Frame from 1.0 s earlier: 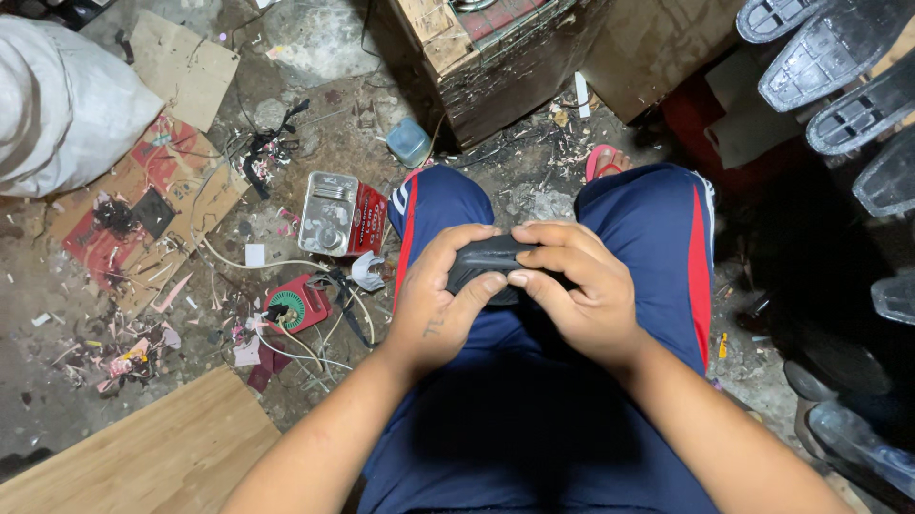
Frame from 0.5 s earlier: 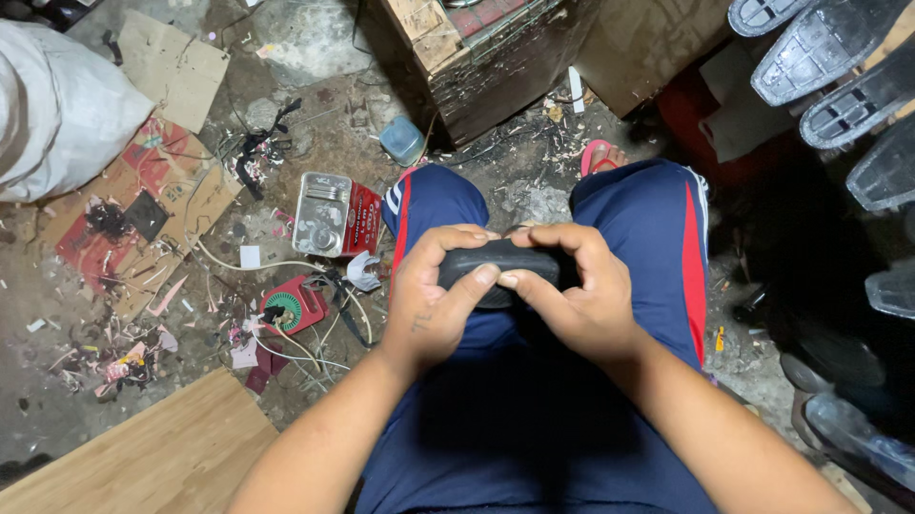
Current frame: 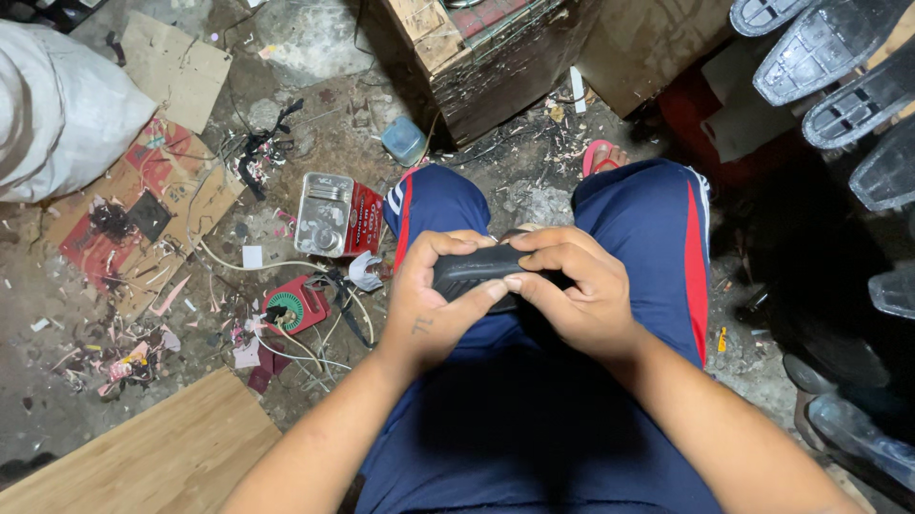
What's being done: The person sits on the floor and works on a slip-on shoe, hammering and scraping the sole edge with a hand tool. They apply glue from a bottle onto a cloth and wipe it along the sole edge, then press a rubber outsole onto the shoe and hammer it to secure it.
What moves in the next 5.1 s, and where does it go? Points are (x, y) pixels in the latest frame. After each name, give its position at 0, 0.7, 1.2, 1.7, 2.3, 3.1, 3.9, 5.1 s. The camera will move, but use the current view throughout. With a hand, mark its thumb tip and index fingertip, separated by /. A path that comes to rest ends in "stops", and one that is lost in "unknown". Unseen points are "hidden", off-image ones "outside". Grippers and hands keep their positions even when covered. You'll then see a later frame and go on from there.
black slip-on shoe with ribbed sole: (483, 270) (476, 263) (475, 216) (541, 194) (586, 266) (556, 263) (527, 262) (507, 227)
left hand: (493, 284)/(469, 252) (471, 272)/(447, 244) (469, 256)/(428, 201) (508, 271)/(475, 189) (543, 313)/(564, 235) (490, 310)/(485, 235) (496, 294)/(479, 245) (477, 217)/(473, 187)
right hand: (513, 282)/(526, 264) (498, 276)/(491, 236) (493, 216)/(475, 156) (575, 202)/(583, 126) (648, 279)/(662, 247) (670, 235)/(675, 217) (515, 279)/(518, 258) (502, 212)/(508, 201)

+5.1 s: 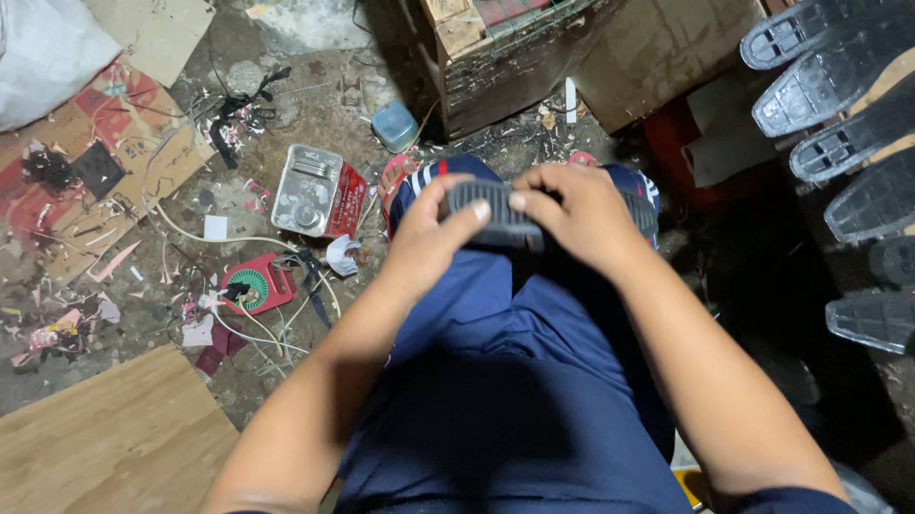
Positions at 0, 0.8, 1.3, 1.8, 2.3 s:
black slip-on shoe with ribbed sole: (518, 217) (515, 258) (534, 221) (538, 220) (539, 214)
wooden-handled hammer: hidden hidden outside outside (567, 269)
left hand: (492, 203)/(487, 173) (477, 296)/(468, 231) (480, 210)/(469, 173) (484, 203)/(468, 182) (482, 204)/(465, 184)
right hand: (514, 202)/(520, 192) (478, 279)/(482, 255) (903, 260)/outside (870, 273)/outside (579, 314)/(597, 288)

